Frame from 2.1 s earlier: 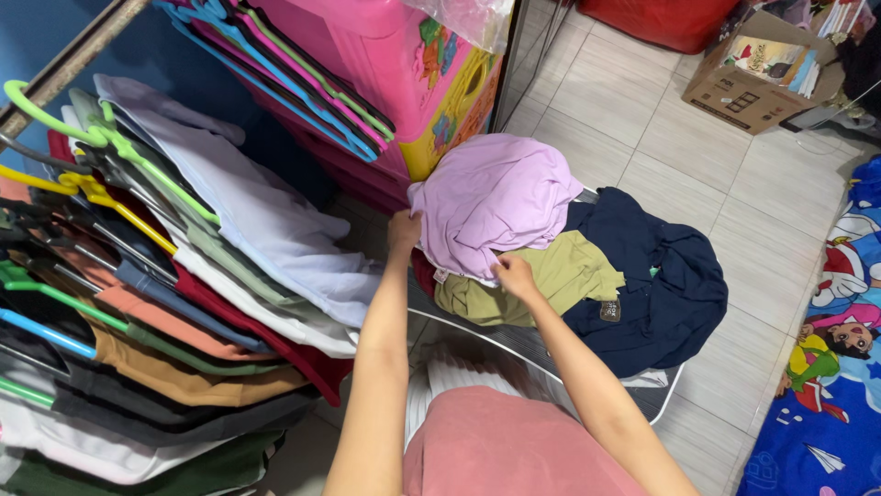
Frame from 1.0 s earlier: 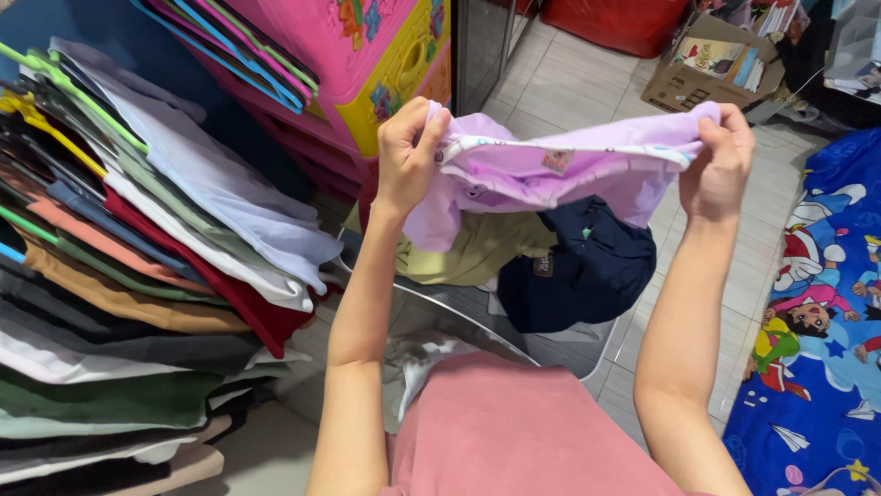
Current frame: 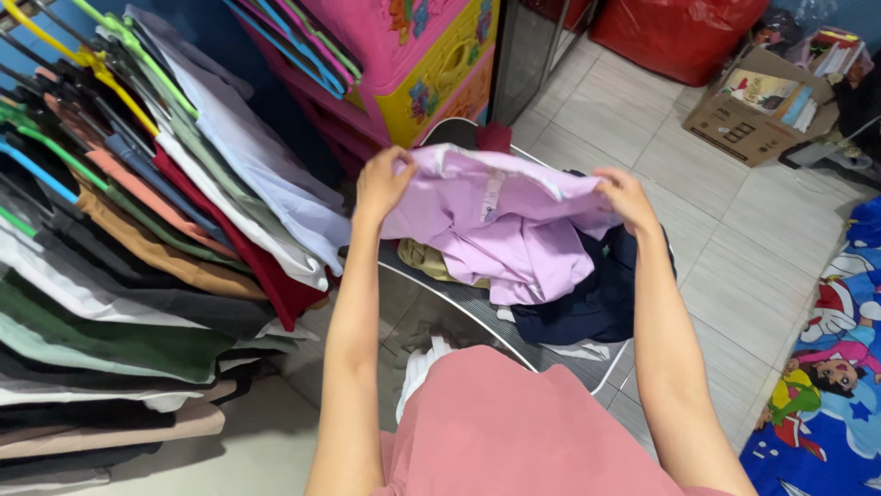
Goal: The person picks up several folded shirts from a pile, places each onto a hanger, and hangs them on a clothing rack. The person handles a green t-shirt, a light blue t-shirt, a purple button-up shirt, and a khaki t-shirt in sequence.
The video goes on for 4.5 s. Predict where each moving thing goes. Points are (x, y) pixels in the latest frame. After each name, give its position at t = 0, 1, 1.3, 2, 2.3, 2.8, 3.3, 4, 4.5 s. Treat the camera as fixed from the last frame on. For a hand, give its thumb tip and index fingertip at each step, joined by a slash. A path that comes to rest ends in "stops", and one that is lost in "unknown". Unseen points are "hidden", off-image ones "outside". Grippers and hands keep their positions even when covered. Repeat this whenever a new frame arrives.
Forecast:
purple button-up shirt: (507, 223) (498, 250) (494, 246) stops
blue plastic hanger: (292, 44) (292, 44) (292, 44) (292, 44) (287, 6) outside (248, 12) (327, 71) (424, 143)
left hand: (418, 162)/(406, 157) (405, 191)/(405, 191) (401, 160)/(401, 153) (303, 43)/(293, 26) (291, 1)/outside outside (259, 6)/outside (365, 89)/(353, 79) (443, 154)/(434, 133)
right hand: (598, 185)/(594, 177) (575, 185)/(570, 186) (573, 166)/(577, 158) (412, 108)/(408, 94) (350, 83)/(340, 65) (343, 77)/(329, 51) (319, 96)/(302, 71) (392, 141)/(390, 118) (480, 166)/(481, 164)

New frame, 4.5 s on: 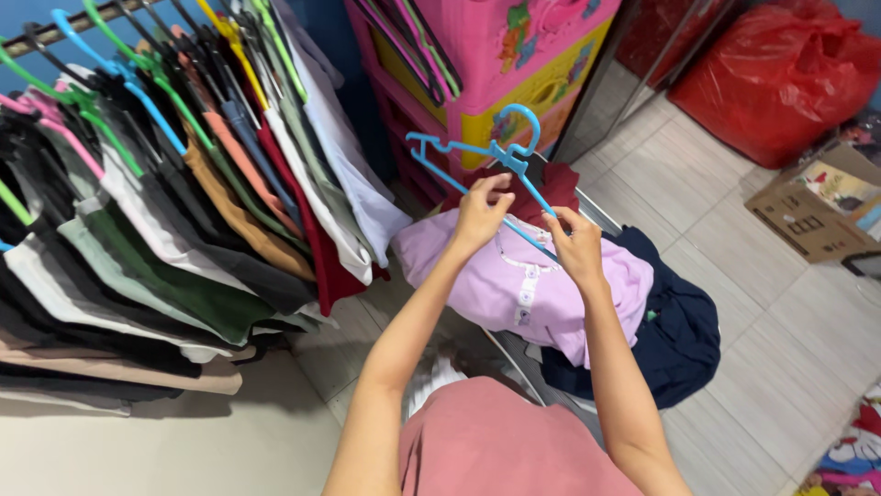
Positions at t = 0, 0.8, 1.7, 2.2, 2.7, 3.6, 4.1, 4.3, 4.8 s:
blue plastic hanger: (496, 182) (497, 246) (445, 255) (470, 227) (505, 216) (531, 198) (538, 201) (544, 197) (549, 197)
left hand: (511, 195)/(507, 173) (447, 234)/(447, 225) (400, 252)/(397, 246) (420, 222)/(420, 216) (456, 209)/(456, 202) (481, 193)/(481, 186) (490, 197)/(491, 188) (512, 209)/(512, 199) (542, 262)/(540, 255)
right hand: (546, 215)/(547, 213) (556, 245)/(559, 242) (562, 254)/(578, 242) (571, 247)/(580, 228) (563, 245)/(574, 211) (593, 201)/(599, 189) (568, 195)/(564, 192) (568, 196)/(561, 188) (573, 191)/(567, 183)

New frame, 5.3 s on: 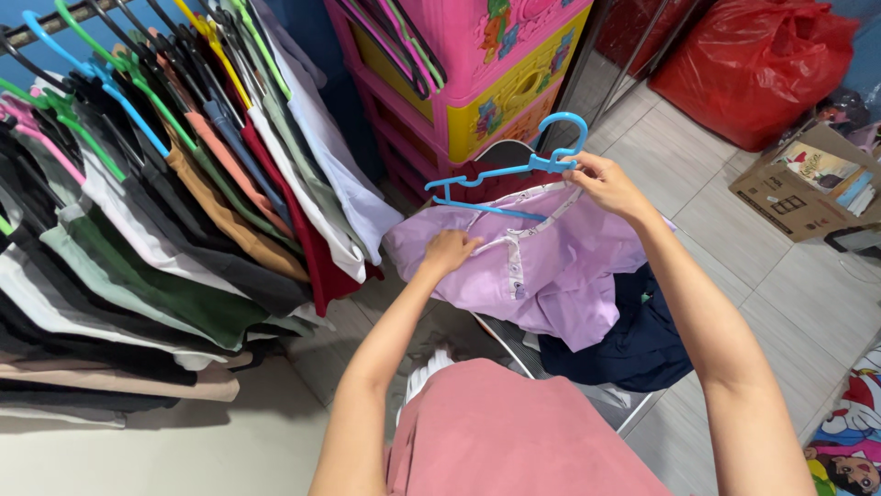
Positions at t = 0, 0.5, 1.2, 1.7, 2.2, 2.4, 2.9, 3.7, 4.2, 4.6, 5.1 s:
purple button-up shirt: (523, 265) (527, 258) (527, 259) (528, 260) (529, 258) (528, 252) (528, 244) (535, 240) (551, 220) (505, 209) (350, 249)
blue plastic hanger: (540, 179) (555, 177) (549, 179) (552, 178) (550, 178) (542, 175) (528, 162) (578, 148) (593, 134) (539, 83) (313, 104)
left hand: (478, 244)/(465, 249) (434, 210)/(436, 200) (468, 194)/(483, 164) (465, 187)/(465, 187) (483, 198)/(483, 192) (474, 188)/(473, 180) (459, 173)/(455, 167) (457, 188)/(409, 139) (532, 249)/(517, 231) (490, 239)/(469, 210) (343, 289)/(340, 273)
right hand: (569, 174)/(558, 163) (581, 178)/(572, 174) (573, 178)/(563, 175) (576, 175)/(565, 173) (572, 176)/(561, 170) (573, 184)/(571, 159) (601, 182)/(605, 164) (637, 189)/(637, 183) (641, 188)/(639, 189) (591, 149)/(590, 146) (406, 143)/(409, 145)

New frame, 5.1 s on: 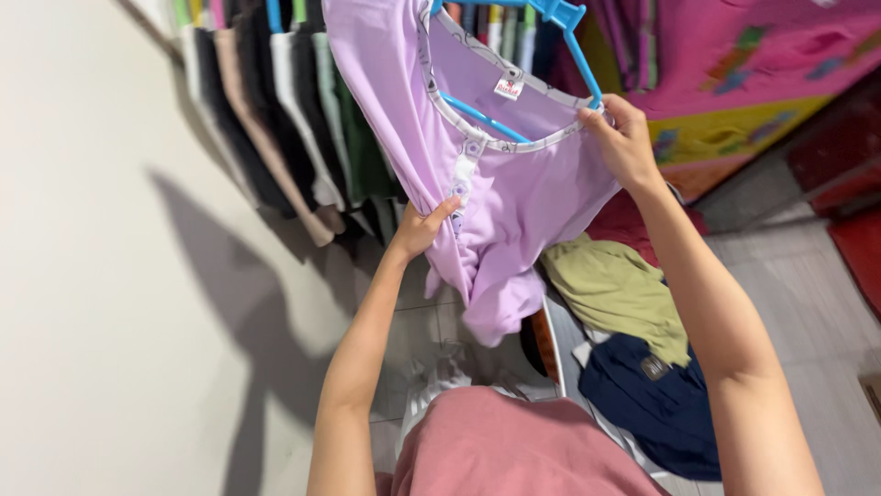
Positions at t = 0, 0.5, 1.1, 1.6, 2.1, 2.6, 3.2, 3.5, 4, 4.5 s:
purple button-up shirt: (482, 172) (391, 180) (426, 177) (420, 192) (425, 199) (424, 195) (420, 201) (408, 203) (398, 206) (392, 211)
blue plastic hanger: (534, 41) (427, 51) (440, 94) (447, 106) (429, 108) (424, 117) (410, 118) (397, 122) (370, 123) (354, 139)
left hand: (456, 200)/(458, 191) (321, 186)/(277, 161) (303, 171)/(289, 146) (285, 159)/(288, 169) (341, 151)/(342, 149) (343, 135)/(342, 143) (400, 110)/(396, 100) (394, 105)/(392, 106) (364, 105)/(365, 106) (350, 121)/(351, 124)
right hand: (583, 112)/(584, 116) (484, 89)/(489, 101) (497, 99)/(502, 97) (498, 109)/(498, 105) (481, 109)/(482, 112) (480, 117)/(485, 118) (464, 119)/(467, 116) (475, 127)/(474, 123) (474, 126)/(472, 100) (512, 128)/(510, 116)

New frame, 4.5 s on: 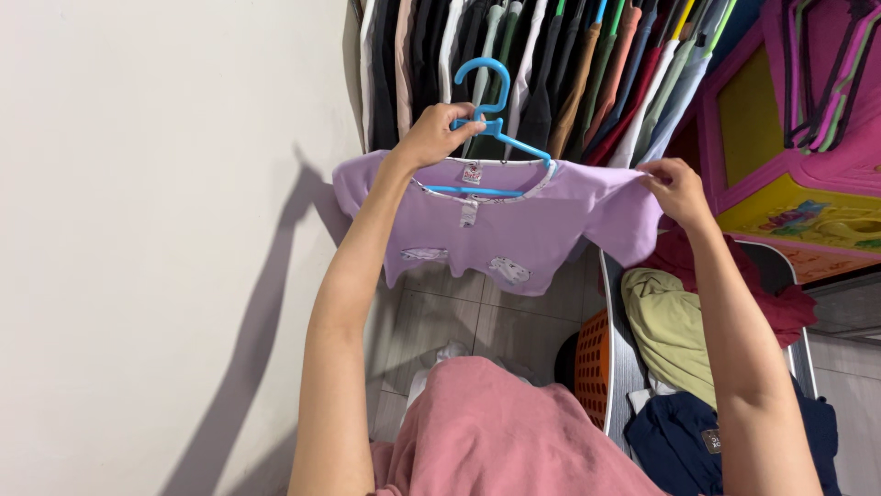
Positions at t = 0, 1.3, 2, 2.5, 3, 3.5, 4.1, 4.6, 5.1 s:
purple button-up shirt: (489, 220) (600, 308) (656, 341) (652, 291) (674, 174) (681, 162) (670, 155) (648, 160) (641, 163)
blue plastic hanger: (479, 143) (653, 248) (739, 261) (757, 195) (782, 51) (775, 17) (755, 19) (710, 22) (703, 25)
left hand: (483, 126)/(481, 128) (651, 229)/(650, 229) (658, 198)/(665, 187) (612, 172)/(611, 167) (634, 151)/(646, 141) (764, 61)/(765, 62) (744, 52)/(756, 38) (700, 50)/(705, 44) (683, 60)/(686, 51)
right hand: (635, 175)/(635, 162) (664, 312)/(662, 304) (718, 336)/(714, 325) (725, 263)/(725, 256) (738, 127)/(743, 125) (730, 88)/(740, 81) (688, 139)/(728, 95) (658, 128)/(689, 87) (652, 130)/(681, 91)

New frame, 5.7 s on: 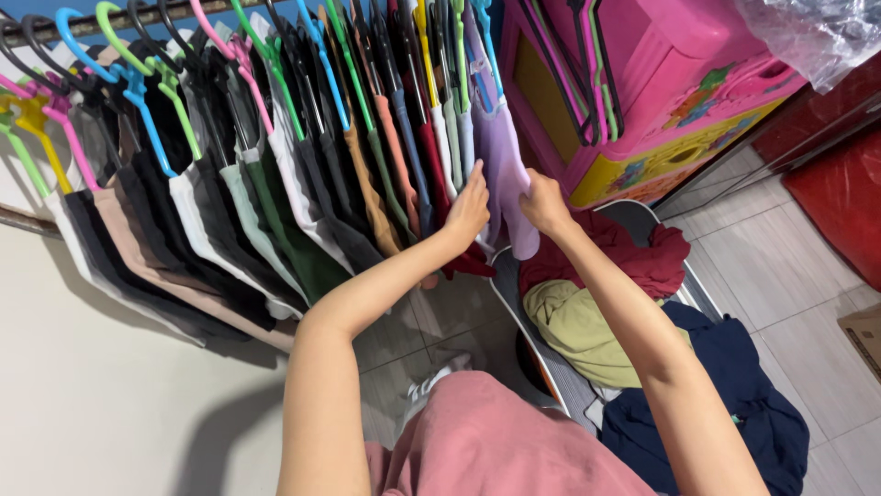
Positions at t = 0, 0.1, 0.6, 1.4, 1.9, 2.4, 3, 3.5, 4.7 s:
khaki t-shirt: (585, 333) (585, 333) (585, 333) (585, 333) (621, 342) (622, 345) (671, 324) (743, 339) (643, 317)
left hand: (471, 218)/(472, 203) (467, 243)/(470, 227) (481, 332)/(498, 316) (590, 318)/(608, 293) (584, 313)/(592, 283) (613, 319)/(610, 314) (674, 270)/(677, 269) (709, 235)/(712, 237) (595, 326)/(595, 323)
right hand: (523, 193)/(518, 176) (533, 192)/(531, 170) (539, 288)/(542, 258) (636, 347)/(662, 321) (664, 372)/(699, 374) (669, 372)/(692, 371) (768, 340)/(758, 324) outside (655, 388)/(692, 354)

